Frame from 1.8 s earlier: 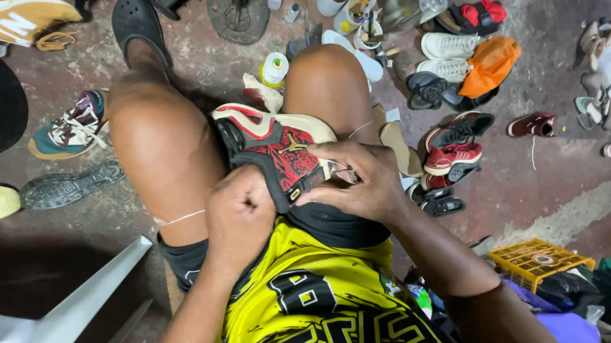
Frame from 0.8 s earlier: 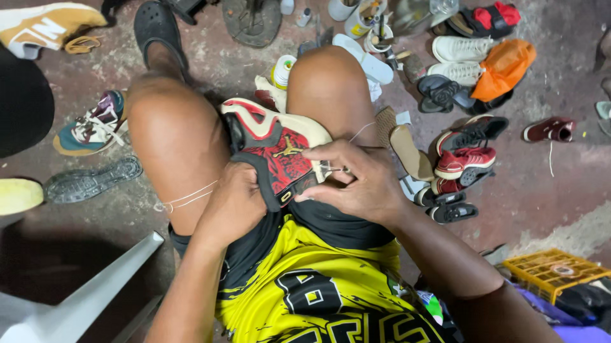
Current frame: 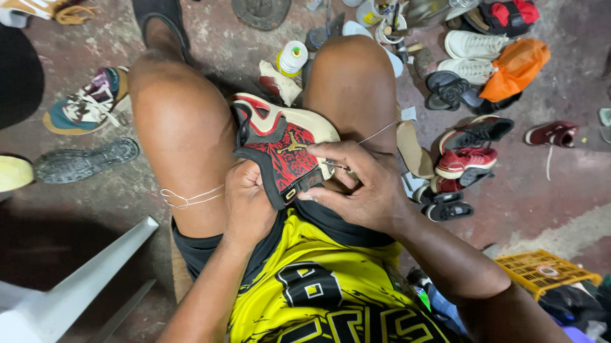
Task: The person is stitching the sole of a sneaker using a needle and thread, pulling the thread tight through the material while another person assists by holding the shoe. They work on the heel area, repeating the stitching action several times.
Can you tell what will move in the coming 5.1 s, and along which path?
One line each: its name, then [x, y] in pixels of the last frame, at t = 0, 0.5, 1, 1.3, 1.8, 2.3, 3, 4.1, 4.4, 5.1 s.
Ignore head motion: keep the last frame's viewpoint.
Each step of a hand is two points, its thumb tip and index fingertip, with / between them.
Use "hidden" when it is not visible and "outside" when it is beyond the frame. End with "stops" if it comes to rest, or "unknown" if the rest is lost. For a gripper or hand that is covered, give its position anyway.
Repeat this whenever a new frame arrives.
red, black and cream Jordan sneaker: [283, 149] [281, 153] [278, 155] [279, 157] [274, 173] [272, 156] [264, 124] [305, 110] [342, 103] [284, 53]
wooden-handled stitching awl: [344, 168] [370, 162] [380, 160] [371, 147] [355, 123] [337, 97] [427, 166] [360, 178] [370, 167] [439, 138]
white stitching thread: [193, 198] [188, 201] [179, 197] [162, 196] [176, 200] [166, 195] [365, 125] [431, 138] [450, 150] [376, 158]
left hand: [289, 170]/[294, 167] [287, 163]/[286, 149] [279, 174]/[282, 149] [293, 178]/[299, 159] [298, 184]/[300, 188] [254, 194]/[280, 162] [251, 127]/[273, 125] [327, 76]/[294, 94] [315, 127]/[310, 113] [329, 167]/[325, 120]
right hand: [307, 197]/[311, 151] [350, 202]/[343, 107] [340, 164]/[354, 158] [342, 137]/[344, 151] [260, 143]/[282, 139] [296, 100]/[303, 121] [446, 142]/[426, 138] [372, 144]/[349, 150] [393, 135]/[352, 124] [419, 127]/[415, 130]

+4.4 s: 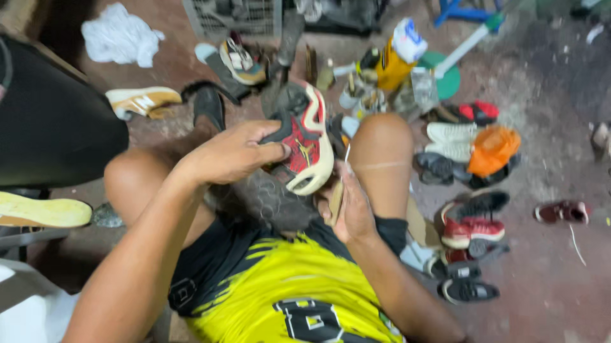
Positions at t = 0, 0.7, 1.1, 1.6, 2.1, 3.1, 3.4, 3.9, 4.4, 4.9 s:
red, black and cream Jordan sneaker: [302, 138] [264, 109] [264, 122] [269, 148] [265, 147] [251, 135] [247, 135] [247, 135] [241, 138] [238, 136]
wooden-handled stitching awl: [337, 193] [392, 173] [468, 198] [361, 206] [328, 201] [321, 183] [315, 181] hidden hidden hidden
white stitching thread: [380, 166] [336, 181] [356, 205] [316, 188] [306, 181] [306, 181] [306, 181] [306, 181] [310, 184] [243, 183]
left hand: [282, 149]/[285, 148] [293, 177]/[292, 149] [290, 178]/[291, 167] [275, 172]/[283, 163] [273, 172]/[281, 162] [295, 175]/[298, 180] [297, 174]/[295, 185] [295, 178]/[296, 183] [297, 177]/[296, 181] [297, 190]/[291, 194]
right hand: [348, 166]/[322, 163] [374, 166]/[373, 169] [470, 179]/[455, 182] [344, 209]/[333, 191] [320, 200]/[309, 183] [351, 206]/[326, 173] [343, 208]/[321, 177] [338, 200]/[312, 178] [336, 189]/[318, 179] [322, 187]/[320, 180]

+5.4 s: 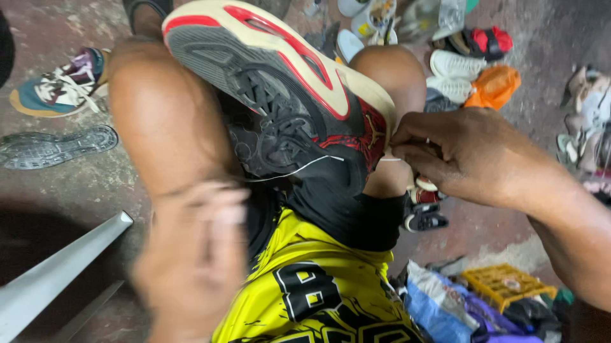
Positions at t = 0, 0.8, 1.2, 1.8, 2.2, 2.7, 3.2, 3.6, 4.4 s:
red, black and cream Jordan sneaker: [284, 95] [323, 106] [307, 98] [305, 109] [310, 127] [288, 130] [288, 133] [291, 135] [299, 137]
wooden-handled stitching awl: hidden hidden hidden hidden hidden hidden [433, 99] [431, 58] outside
white stitching thread: [291, 172] [276, 146] hidden hidden hidden hidden hidden hidden [365, 131]
left hand: [228, 199]/[236, 188] [337, 141]/[348, 145] [360, 122]/[359, 127] [351, 132]/[351, 137] [311, 162]/[313, 162] [302, 168]/[315, 163] [306, 164]/[312, 150] [305, 163]/[313, 153] [280, 164]/[291, 157]
right hand: [404, 155]/[401, 149] [296, 173]/[294, 160] [224, 196]/[222, 180] [194, 204]/[194, 183] [325, 167]/[329, 144] [368, 144]/[352, 134] [355, 150]/[347, 138] [361, 134]/[353, 120] [370, 110]/[364, 109]

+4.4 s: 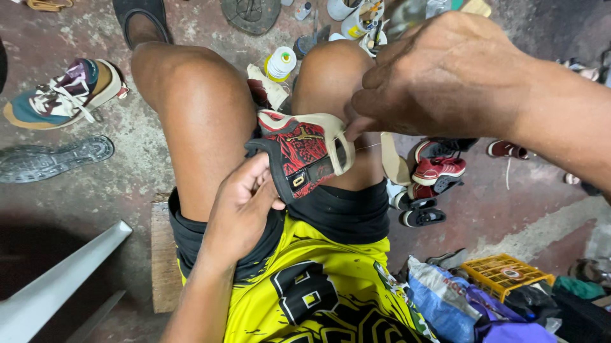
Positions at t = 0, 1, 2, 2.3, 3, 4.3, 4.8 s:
red, black and cream Jordan sneaker: [301, 152] [330, 144] [319, 143] [326, 145] [357, 133] [361, 135] [343, 126]
wooden-handled stitching awl: [470, 13] hidden [394, 156] [397, 159] [431, 153] [427, 152] [403, 151]
white stitching thread: [368, 147] [341, 152] hidden hidden [324, 153] [321, 148] [337, 151]
left hand: [283, 180]/[293, 173] [330, 150]/[322, 144] [297, 175]/[300, 171] [331, 172]/[342, 169] [305, 154]/[278, 182] [306, 157]/[305, 155] [339, 146]/[339, 150]
right hand: [372, 126]/[366, 125] [379, 152]/[376, 144] [366, 183]/[352, 121] [372, 181]/[361, 127] [393, 177]/[402, 116] [395, 176]/[397, 117] [371, 168]/[381, 110]

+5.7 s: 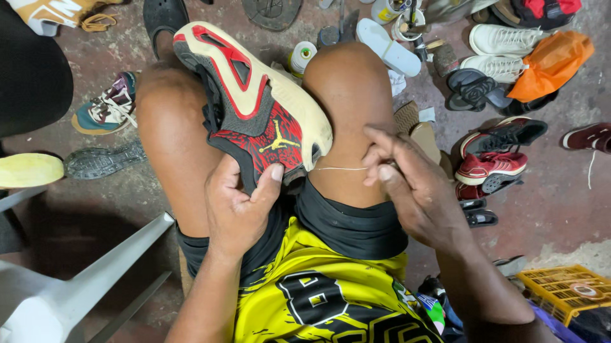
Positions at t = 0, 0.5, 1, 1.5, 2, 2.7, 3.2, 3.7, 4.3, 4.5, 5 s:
red, black and cream Jordan sneaker: [253, 105] [244, 107] [237, 103] [222, 104] [221, 108] [224, 112] [226, 108] [224, 115] [230, 118] [230, 118] [243, 122]
wooden-handled stitching awl: [393, 168] [345, 179] [346, 174] [333, 164] hidden hidden hidden hidden hidden hidden hidden
white stitching thread: [342, 169] [375, 158] [375, 158] [375, 158] [332, 169] [260, 187] [346, 154] [344, 157] [355, 154] [359, 152] [360, 156]
left hand: [275, 166]/[273, 148] [279, 169]/[271, 153] [282, 166]/[272, 146] [306, 176]/[291, 160] [313, 185]/[301, 173] [199, 209]/[216, 211] [270, 154]/[284, 164] [268, 158]/[289, 144] [277, 161]/[287, 144] [276, 162]/[289, 148] [281, 165]/[294, 161]
right hand: [385, 168]/[372, 134] [343, 189]/[331, 160] [348, 185]/[329, 155] [369, 191]/[339, 153] [339, 177]/[329, 161] [357, 165]/[354, 149] [342, 161]/[346, 154] [343, 168]/[340, 161] [353, 163]/[338, 145] [346, 163]/[336, 151] [336, 148]/[401, 125]

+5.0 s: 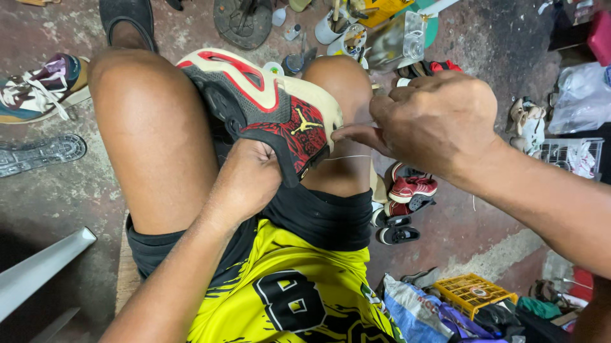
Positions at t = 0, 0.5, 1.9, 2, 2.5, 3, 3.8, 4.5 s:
red, black and cream Jordan sneaker: [265, 110] [284, 113] [331, 117] stops
wooden-handled stitching awl: hidden hidden [335, 113] [336, 113] [339, 118] [368, 132] hidden hidden
white stitching thread: [347, 157] [355, 109] [286, 122] [278, 122] [288, 118] [285, 124] [305, 150] hidden
left hand: [287, 157]/[300, 154] [276, 148]/[287, 149] [274, 124]/[269, 123] [260, 112]/[257, 114] [275, 121]/[269, 112] [261, 119]/[268, 131] [336, 157]/[327, 63] [339, 150]/[297, 46]
right hand: [347, 139]/[400, 121] [394, 108]/[449, 100] [303, 116]/[303, 114] [304, 117]/[305, 112] [308, 120]/[310, 115] [330, 140]/[341, 117] [309, 133]/[318, 130] [393, 146]/[379, 109]

